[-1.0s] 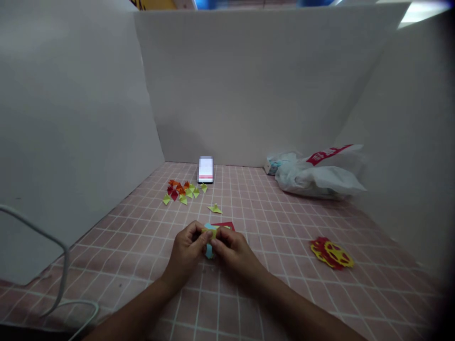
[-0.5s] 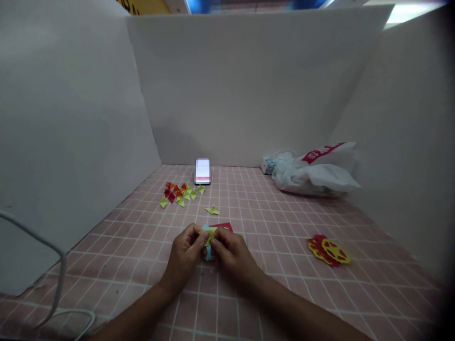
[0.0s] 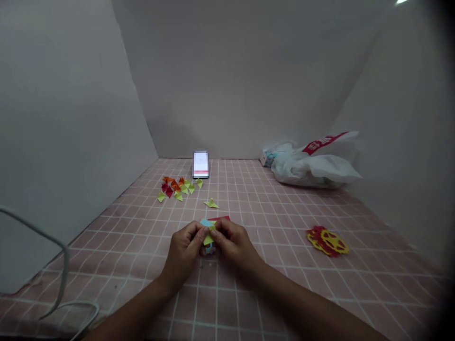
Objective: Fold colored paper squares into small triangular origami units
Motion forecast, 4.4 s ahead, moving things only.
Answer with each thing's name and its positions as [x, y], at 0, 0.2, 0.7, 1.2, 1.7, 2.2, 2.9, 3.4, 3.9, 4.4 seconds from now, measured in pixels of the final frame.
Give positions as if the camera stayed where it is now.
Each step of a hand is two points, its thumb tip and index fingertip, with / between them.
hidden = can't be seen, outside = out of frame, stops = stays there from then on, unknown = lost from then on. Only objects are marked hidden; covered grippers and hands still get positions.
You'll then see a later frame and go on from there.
small yellow-green folded paper: [209, 237] [213, 236] [206, 225] stops
left hand: [209, 228]/[208, 239] [211, 229]/[210, 238] [208, 228]/[204, 219] [208, 228]/[202, 224] [207, 227]/[205, 225] stops
right hand: [211, 232]/[215, 239] [214, 227]/[217, 240] [212, 229]/[214, 228] stops

